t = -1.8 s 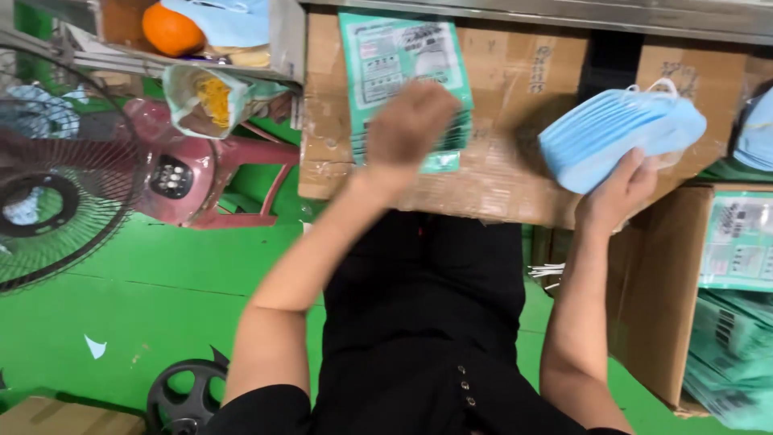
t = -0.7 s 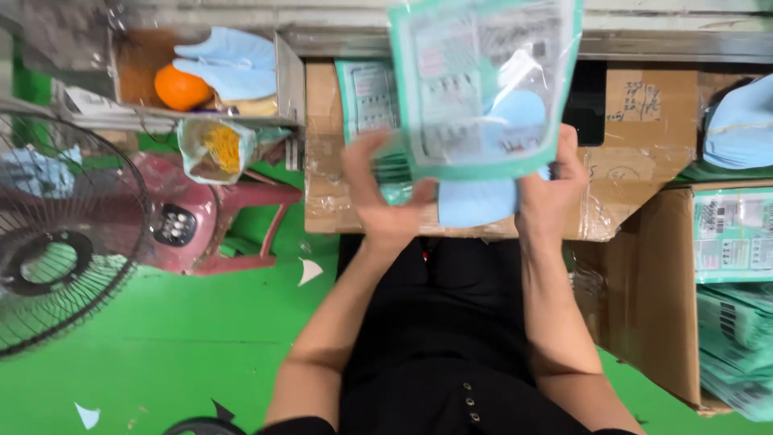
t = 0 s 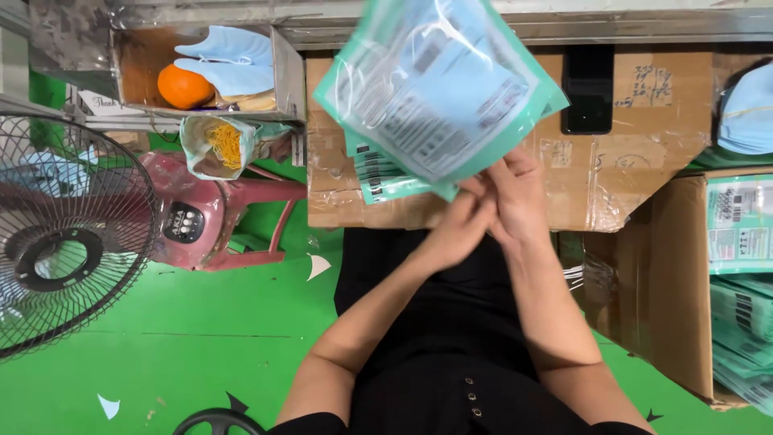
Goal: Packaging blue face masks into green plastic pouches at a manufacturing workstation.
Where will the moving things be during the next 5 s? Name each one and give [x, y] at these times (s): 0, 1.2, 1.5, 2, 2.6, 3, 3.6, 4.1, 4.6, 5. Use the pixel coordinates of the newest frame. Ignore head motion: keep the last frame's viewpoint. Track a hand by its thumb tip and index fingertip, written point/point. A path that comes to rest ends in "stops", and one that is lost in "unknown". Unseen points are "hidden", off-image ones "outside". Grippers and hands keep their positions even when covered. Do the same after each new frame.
stack of blue face masks: [459, 91] [475, 208] [483, 206] hidden hidden hidden hidden hidden hidden hidden
green plastic pouch: [441, 91] [481, 194] [490, 190] outside hidden hidden hidden hidden hidden hidden
stack of blue face masks: hidden hidden hidden outside [588, 150] [537, 170] [584, 151] [444, 139] [474, 158] [490, 149]
green plastic pouch: [394, 95] [394, 95] [394, 95] [394, 95] [394, 95] [394, 95] [394, 95] [380, 97] [437, 93] [441, 106]
left hand: [487, 210]/[486, 195] [440, 183]/[436, 179] [470, 182]/[467, 172] outside [548, 199]/[515, 76] [518, 209]/[510, 126] [437, 156]/[450, 141] [411, 128]/[416, 118] [441, 152]/[442, 148] [459, 171]/[453, 150]
right hand: [490, 155]/[483, 147] [515, 163]/[522, 167] [501, 175]/[505, 167] [587, 6]/outside [547, 165]/[591, 118] [508, 197]/[583, 134] [603, 158]/[604, 145] [467, 125]/[471, 108] [488, 144]/[505, 133] [507, 137]/[539, 113]

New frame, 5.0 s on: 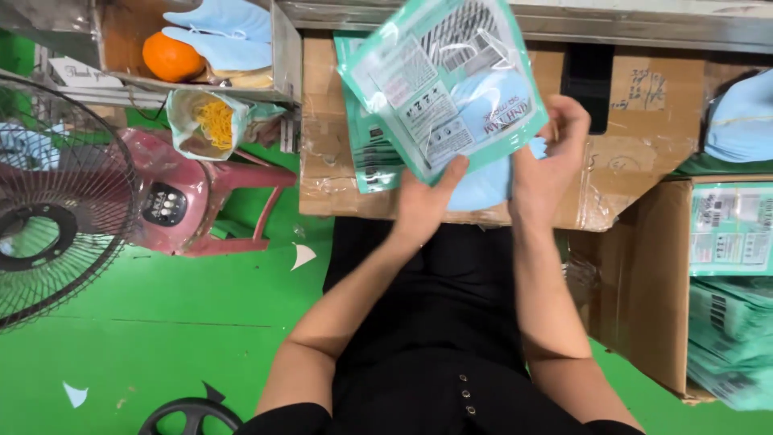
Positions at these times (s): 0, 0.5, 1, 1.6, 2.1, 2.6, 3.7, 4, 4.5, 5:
stack of blue face masks: [489, 139] [511, 77] [504, 133] [495, 212] [498, 190] hidden hidden hidden hidden hidden
green plastic pouch: [444, 91] [480, 91] [452, 163] [505, 195] [519, 176] outside hidden hidden hidden hidden
stack of blue face masks: hidden hidden hidden hidden hidden hidden [536, 164] [591, 142] [445, 121] [448, 151]
green plastic pouch: [360, 103] [360, 103] [360, 103] [360, 103] [360, 103] [360, 103] [360, 103] [360, 103] [377, 78] [390, 104]
left hand: [458, 160]/[452, 139] [502, 196]/[503, 184] [487, 183]/[487, 163] [451, 175]/[449, 169] [480, 134]/[474, 115] unknown
right hand: [507, 127]/[540, 104] [506, 150]/[503, 136] [526, 184]/[534, 171] [567, 152]/[570, 159] [555, 137]/[573, 123] [566, 95]/[597, 54] [527, 183]/[567, 149] [601, 153]/[591, 141] [473, 109]/[479, 84] [464, 136]/[468, 127]

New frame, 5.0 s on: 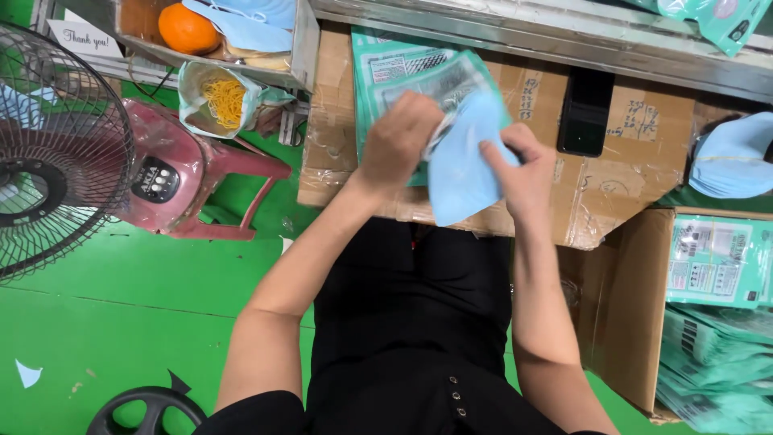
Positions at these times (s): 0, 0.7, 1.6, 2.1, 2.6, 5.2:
stack of blue face masks: [466, 160] [511, 145] [515, 191] [517, 222] [506, 226] hidden
green plastic pouch: [429, 103] [474, 93] [499, 173] [558, 208] [576, 214] hidden
left hand: [439, 121]/[436, 114] [475, 161]/[469, 148] [518, 201]/[533, 173] [478, 181]/[480, 174] [486, 212]/[489, 199] [337, 159]/[326, 129]
right hand: [484, 147]/[488, 139] [522, 150]/[545, 131] [528, 197]/[548, 180] [607, 178]/[607, 180] [547, 198]/[553, 197] [705, 12]/[684, 24]

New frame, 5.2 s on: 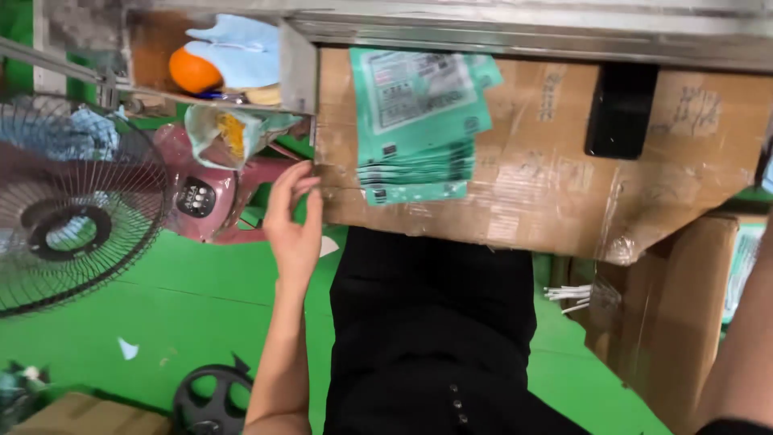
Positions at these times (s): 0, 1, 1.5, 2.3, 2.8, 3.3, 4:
stack of blue face masks: hidden hidden hidden [529, 173] [532, 174] [573, 135] [440, 169]
green plastic pouch: [420, 99] [420, 99] [420, 99] [420, 99] [420, 99] [382, 93] [398, 122]
left hand: [318, 195]/[304, 167] [366, 95]/[323, 35] unknown
right hand: [699, 13]/[678, 25] [520, 101]/[504, 89] [519, 122]/[530, 99] [506, 190]/[582, 135] [533, 199]/[558, 166] [583, 143]/[597, 118] [450, 152]/[460, 142]

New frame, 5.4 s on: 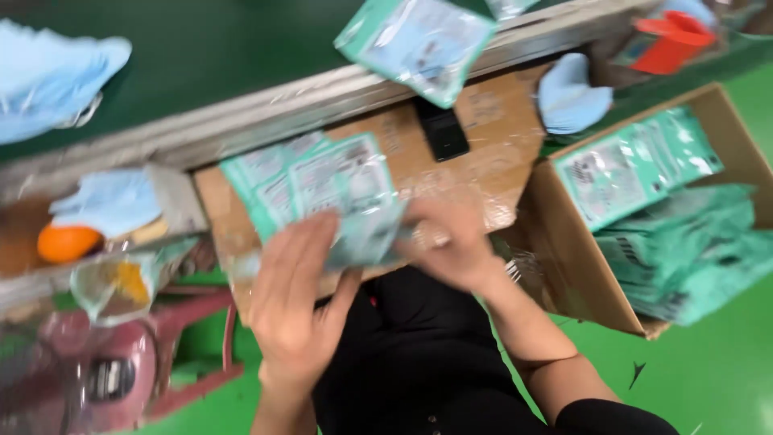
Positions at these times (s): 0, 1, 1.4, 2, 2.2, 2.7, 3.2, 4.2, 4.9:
stack of blue face masks: hidden [419, 285] [386, 294] [488, 133] [508, 102] [417, 52] [417, 52] hidden hidden
green plastic pouch: [356, 239] [411, 273] [378, 287] [360, 300] [492, 100] [414, 49] [414, 49] hidden hidden
stack of empty green pouches: [316, 193] [316, 193] [316, 193] [316, 193] [316, 193] [301, 193] [302, 186] [311, 189] [311, 189]
left hand: [355, 257]/[338, 228] [356, 263]/[357, 258] [387, 284]/[378, 278] [393, 289]/[380, 273] [332, 227]/[312, 196] [274, 207]/[250, 185] [255, 169]/[229, 158] [249, 207]/[246, 192] [254, 217]/[251, 203]
right hand: [400, 236]/[404, 212] [430, 226]/[434, 222] [426, 267]/[430, 261] [420, 271]/[422, 257] [580, 113]/[570, 107] [394, 174]/[394, 149] [350, 153]/[345, 141] outside unknown

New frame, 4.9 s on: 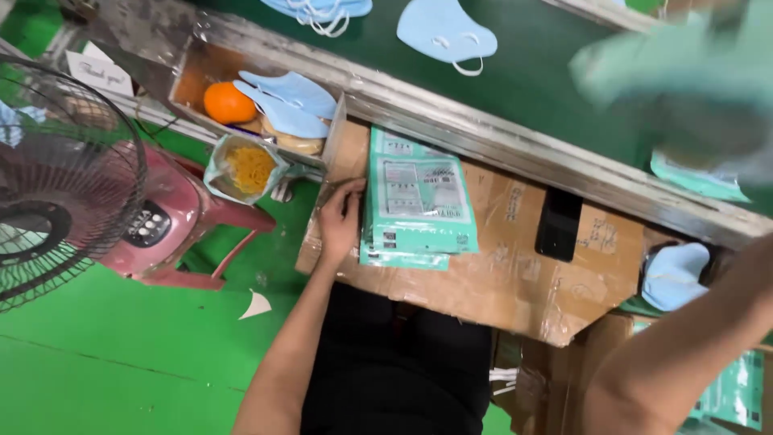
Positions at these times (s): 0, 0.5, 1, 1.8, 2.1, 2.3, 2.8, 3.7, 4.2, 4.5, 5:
green plastic pouch: hidden [545, 295] [622, 243] outside outside outside outside hidden hidden hidden hidden
stack of blue face masks: hidden hidden [397, 54] [427, 4] [489, 94] [565, 260] [537, 291] [539, 297] [558, 287] [567, 279] [487, 233]
left hand: [355, 194]/[361, 181] [356, 199]/[362, 186] [355, 196]/[360, 183] [454, 40]/outside [497, 124]/[520, 95] [559, 276]/[602, 262] [511, 311]/[518, 248] [517, 313]/[523, 246] [523, 295]/[527, 246] [442, 239]/[449, 228] [420, 220]/[426, 215]

